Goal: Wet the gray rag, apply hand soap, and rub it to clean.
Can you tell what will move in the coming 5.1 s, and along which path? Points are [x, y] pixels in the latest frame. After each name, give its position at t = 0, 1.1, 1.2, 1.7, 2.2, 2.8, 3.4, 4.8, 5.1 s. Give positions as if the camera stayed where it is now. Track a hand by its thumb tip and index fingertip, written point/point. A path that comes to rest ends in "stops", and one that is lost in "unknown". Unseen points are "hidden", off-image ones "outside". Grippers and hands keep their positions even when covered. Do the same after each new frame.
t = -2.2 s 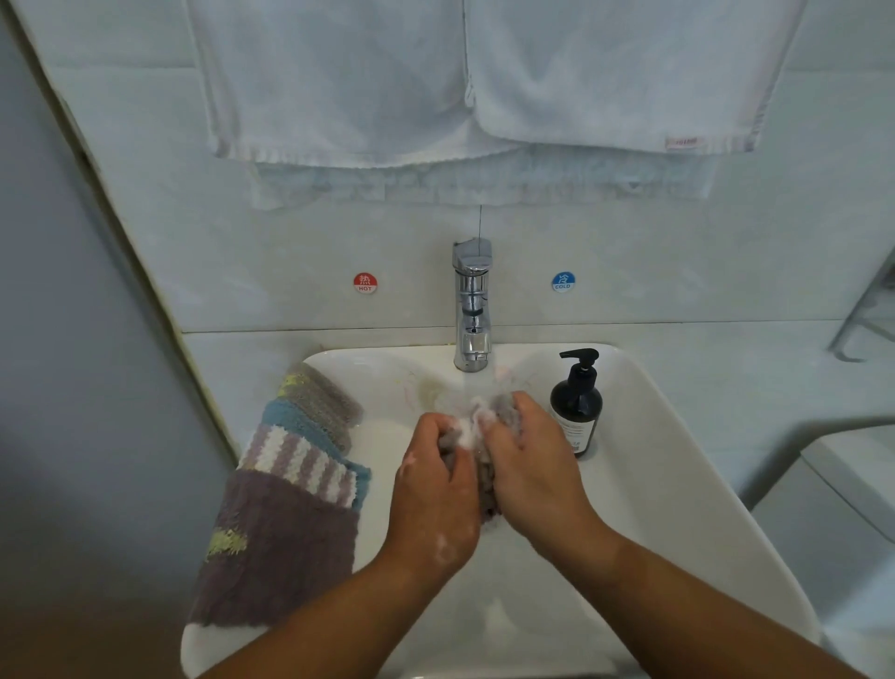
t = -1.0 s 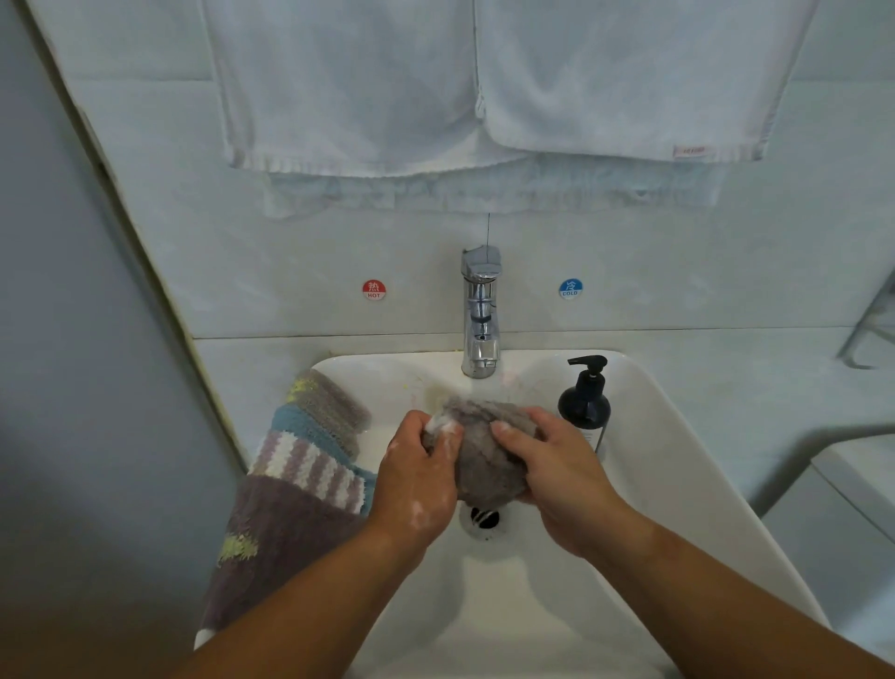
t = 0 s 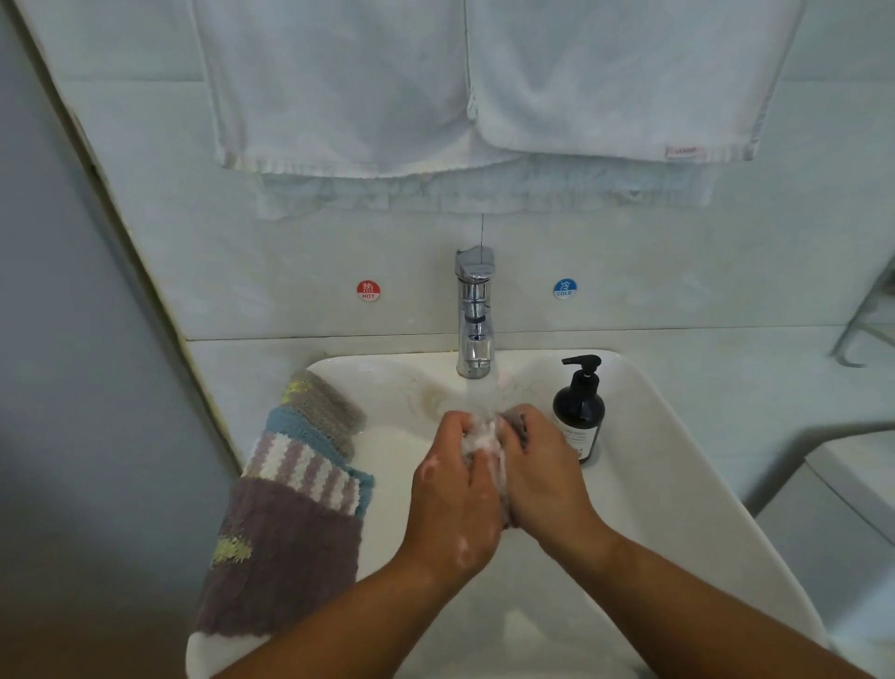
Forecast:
gray rag: [495, 455] [492, 456] [490, 465] [474, 470] [468, 454] [495, 467] [472, 474] [495, 461] [481, 467]
left hand: [472, 432]/[486, 421] [470, 432]/[481, 426] [466, 428]/[477, 416] [446, 424]/[456, 414] [443, 414]/[452, 403] [476, 434]/[482, 432] [450, 413]/[455, 404] [474, 432]/[478, 427] [457, 421]/[462, 412]
right hand: [495, 416]/[489, 427] [495, 407]/[487, 413] [494, 426]/[484, 439] [482, 446]/[478, 462] [471, 431]/[469, 438] [500, 422]/[491, 433] [480, 448]/[475, 462] [494, 413]/[493, 422] [480, 431]/[484, 439]

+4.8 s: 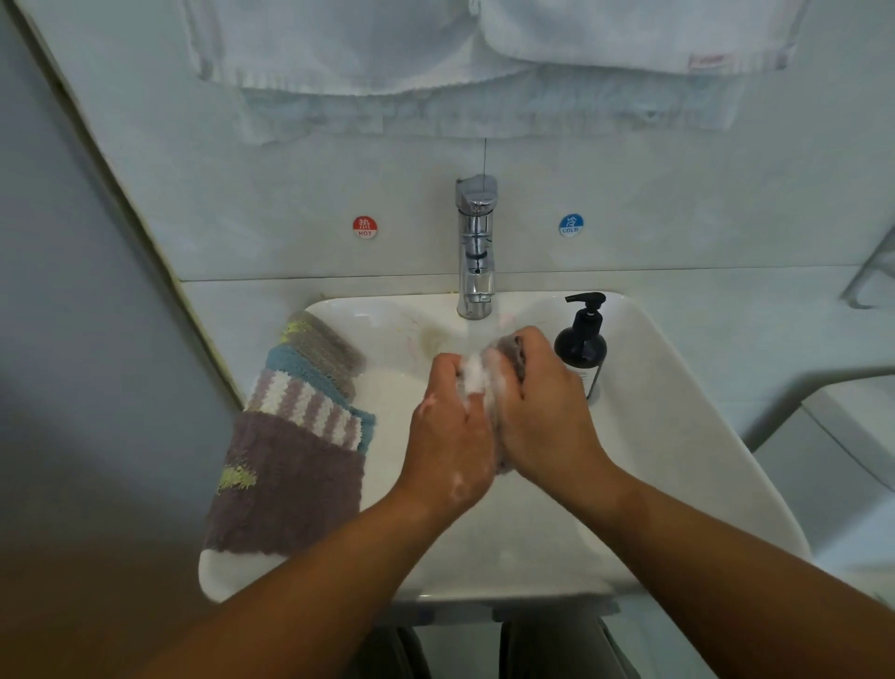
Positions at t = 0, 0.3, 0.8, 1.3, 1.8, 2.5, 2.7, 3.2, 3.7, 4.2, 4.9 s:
gray rag: [495, 393] [481, 399] [494, 386] [495, 400] [478, 413] [472, 409] [475, 383] [492, 381] [477, 380] [464, 389] [479, 389]
left hand: [473, 365]/[478, 361] [457, 355]/[462, 346] [477, 364]/[487, 357] [475, 364]/[485, 349] [457, 351]/[464, 333] [485, 370]/[468, 326] [468, 354]/[454, 331] [473, 344]/[479, 354] [456, 333]/[460, 338] [446, 352]/[452, 346] [458, 347]/[463, 334]
right hand: [494, 346]/[493, 356] [480, 363]/[484, 371] [504, 339]/[501, 347] [502, 364]/[499, 371] [487, 385]/[480, 394] [475, 349]/[460, 351] [498, 324]/[490, 335] [500, 325]/[491, 340] [486, 361]/[479, 375] [471, 379]/[466, 384] [493, 373]/[484, 382]

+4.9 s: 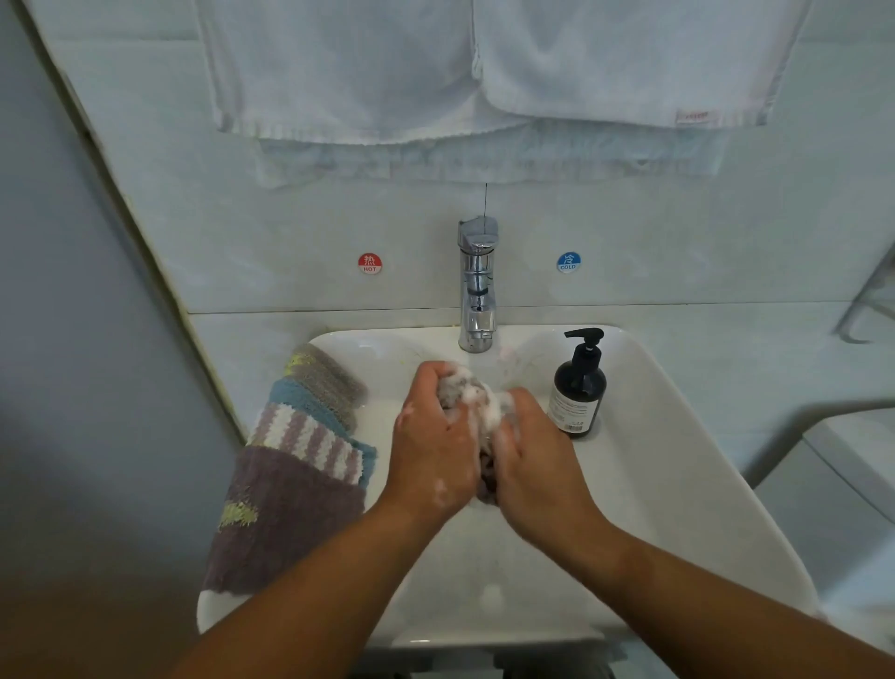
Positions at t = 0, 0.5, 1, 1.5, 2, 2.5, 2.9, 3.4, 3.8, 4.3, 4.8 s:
gray rag: [481, 426] [476, 423] [498, 421] [473, 428] [498, 416] [496, 420] [496, 422] [474, 418] [471, 383] [449, 310] [449, 286]
left hand: [461, 384]/[466, 371] [457, 393]/[464, 381] [478, 400]/[487, 392] [443, 380]/[456, 375] [477, 396]/[486, 395] [469, 390]/[482, 379] [467, 391]/[481, 386] [447, 365]/[454, 360] [454, 358]/[459, 345] [426, 277]/[429, 266] [426, 250]/[429, 235]
right hand: [495, 409]/[486, 418] [481, 407]/[476, 411] [510, 374]/[506, 382] [481, 408]/[468, 405] [507, 376]/[500, 391] [504, 392]/[496, 408] [506, 387]/[497, 401] [483, 404]/[474, 414] [479, 348]/[475, 330] [455, 267]/[453, 258] [454, 247]/[450, 237]

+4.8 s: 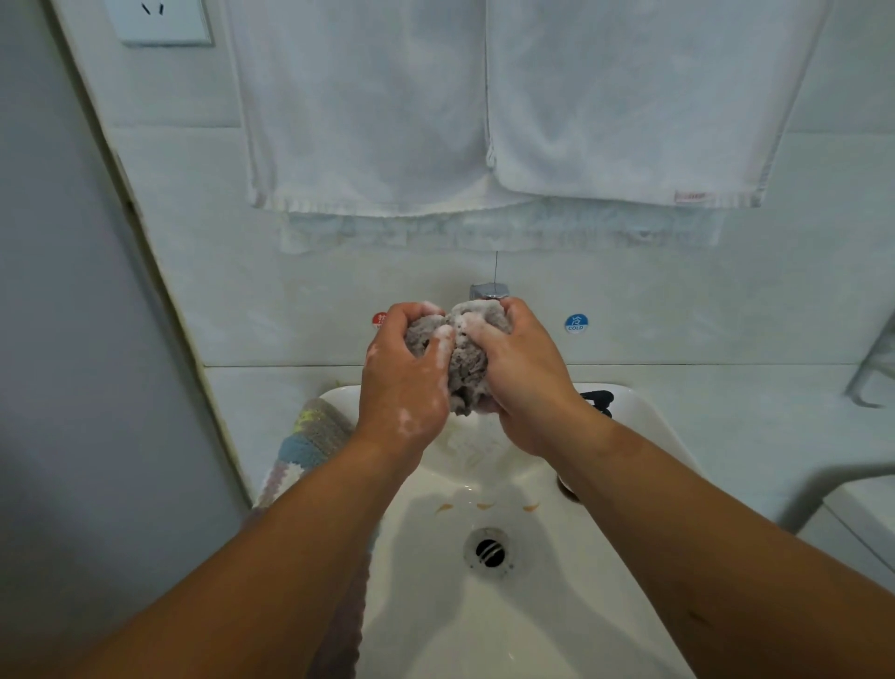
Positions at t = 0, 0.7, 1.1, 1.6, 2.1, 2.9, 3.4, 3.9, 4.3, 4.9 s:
gray rag: [463, 354] [464, 360] [478, 482] [487, 477] [493, 467] [487, 462] [503, 462] [494, 469] [485, 473] [504, 461]
left hand: [440, 319]/[444, 307] [440, 327]/[442, 315] [455, 450]/[459, 444] [463, 465]/[486, 442] [486, 441]/[485, 430] [488, 454]/[478, 441] [488, 439]/[490, 438] [478, 426]/[482, 425] [467, 427]/[471, 429] [489, 438]/[493, 444]
right hand: [468, 317]/[464, 308] [472, 314]/[467, 305] [482, 442]/[476, 443] [486, 429]/[481, 449] [482, 446]/[485, 448] [485, 439]/[481, 439] [500, 420]/[495, 431] [498, 445]/[489, 463] [481, 451]/[477, 464] [505, 422]/[499, 428]

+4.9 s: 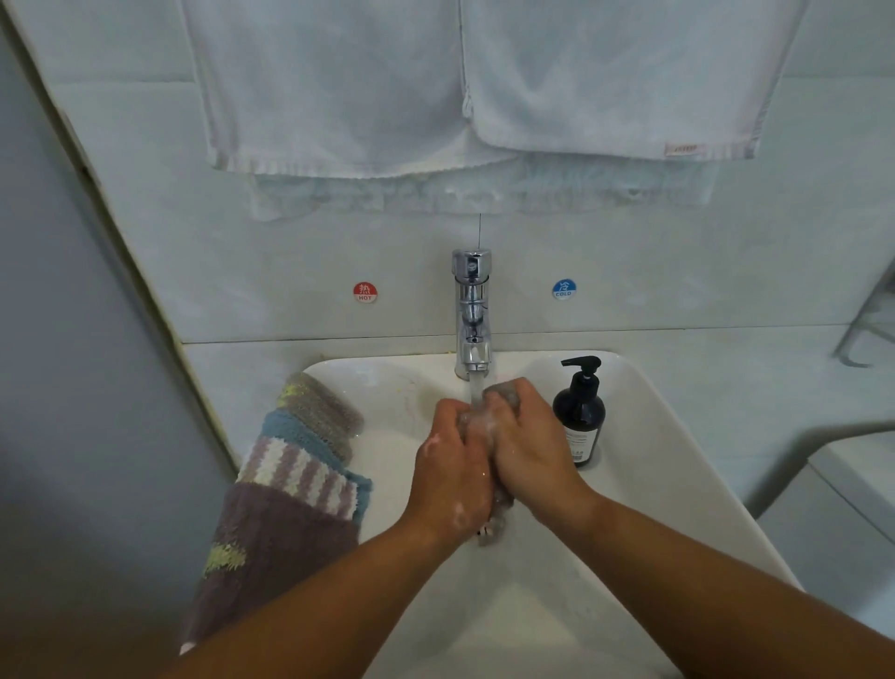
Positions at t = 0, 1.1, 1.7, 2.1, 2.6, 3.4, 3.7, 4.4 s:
gray rag: [489, 428] [475, 453] [464, 464] [474, 465] [481, 434] [485, 421] [485, 418] [474, 423]
left hand: [473, 405]/[478, 411] [466, 437]/[459, 406] [428, 419]/[431, 423] [447, 421]/[453, 415] [470, 407]/[472, 402] [474, 409]/[479, 414] [456, 403]/[469, 415] [451, 397]/[463, 405]
right hand: [490, 389]/[484, 396] [457, 418]/[458, 400] [470, 451]/[474, 447] [471, 403]/[466, 404] [488, 400]/[476, 398] [487, 389]/[479, 393] [468, 399]/[468, 400] [466, 404]/[461, 414]

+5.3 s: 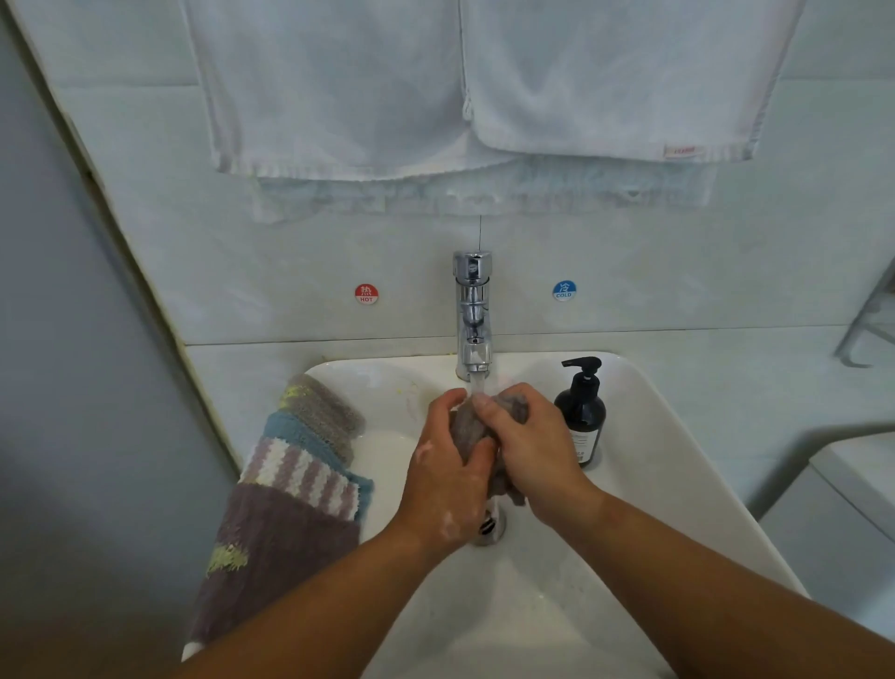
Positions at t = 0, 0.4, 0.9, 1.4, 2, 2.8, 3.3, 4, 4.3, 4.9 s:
left hand: [486, 426]/[471, 388] [456, 415]/[462, 400] [441, 407]/[458, 405] [447, 414]/[454, 399] [460, 406]/[468, 397] [464, 401]/[475, 420] [464, 405]/[473, 412] [454, 407]/[463, 413] [453, 402]/[466, 414] [455, 399]/[473, 431]
right hand: [477, 391]/[486, 408] [485, 397]/[478, 382] [480, 416]/[479, 400] [489, 406]/[478, 385] [487, 396]/[468, 396] [485, 393]/[476, 420] [485, 403]/[475, 411] [474, 407]/[468, 407] [476, 403]/[466, 408] [477, 395]/[462, 446]

